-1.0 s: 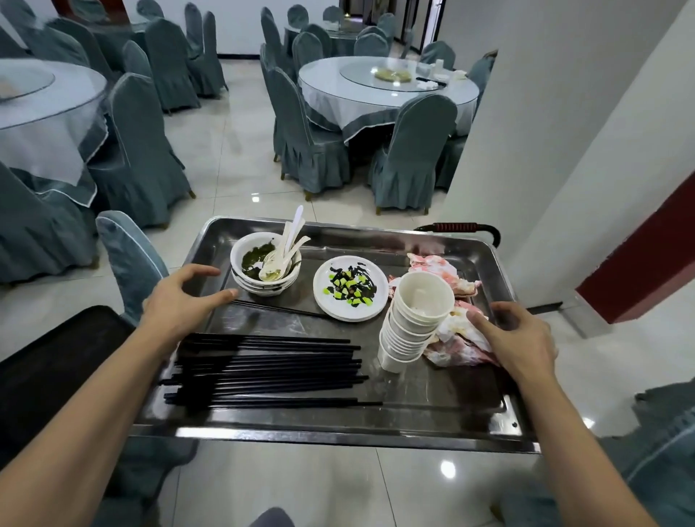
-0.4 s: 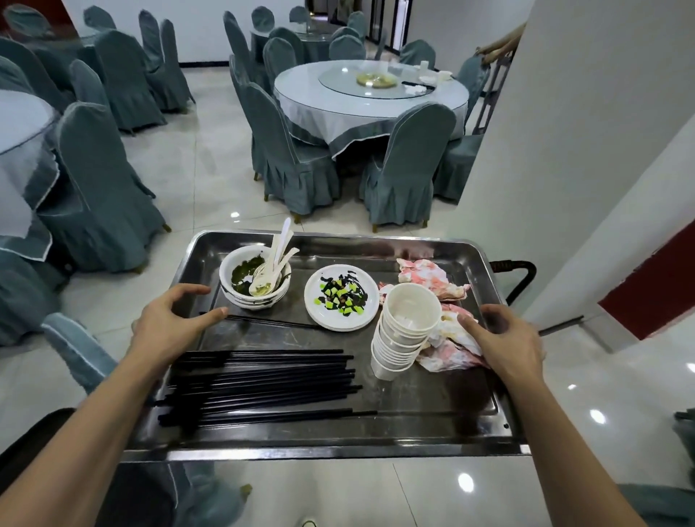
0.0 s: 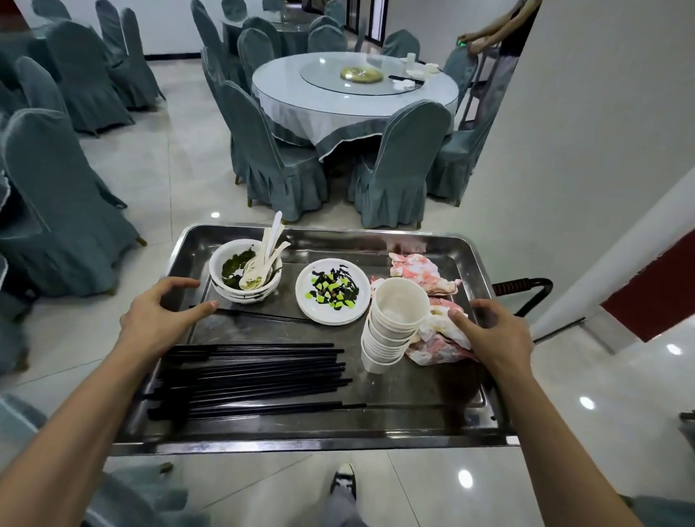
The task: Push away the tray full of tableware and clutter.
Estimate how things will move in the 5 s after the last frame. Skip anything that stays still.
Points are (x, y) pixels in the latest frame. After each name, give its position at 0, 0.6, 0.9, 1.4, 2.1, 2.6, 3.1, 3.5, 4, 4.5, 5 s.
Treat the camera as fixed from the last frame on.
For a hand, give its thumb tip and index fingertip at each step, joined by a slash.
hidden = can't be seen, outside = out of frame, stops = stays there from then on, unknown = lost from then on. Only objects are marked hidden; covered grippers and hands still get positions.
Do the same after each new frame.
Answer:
metal tray of dirty tableware: (323, 329) (318, 237) (322, 217) (325, 183) (363, 186) (395, 197) (408, 218) (414, 246) (414, 272) (413, 283) (415, 289)
left hand: (223, 302)/(201, 284) (247, 203)/(234, 201) (260, 184)/(250, 178) (282, 148)/(281, 144) (341, 151)/(342, 145) (372, 169)/(375, 163) (391, 193)/(394, 189) (396, 222)/(400, 218) (401, 247)/(404, 243) (402, 258)/(404, 254) (406, 263)/(407, 261)
right hand: (451, 308)/(469, 302) (415, 227)/(432, 229) (410, 208)/(426, 215) (401, 199)/(418, 206) (421, 219)/(437, 228) (438, 231)/(451, 239) (442, 253)/(451, 261) (444, 279)/(451, 285) (438, 305)/(443, 308) (435, 316)/(440, 319) (436, 323)/(440, 328)

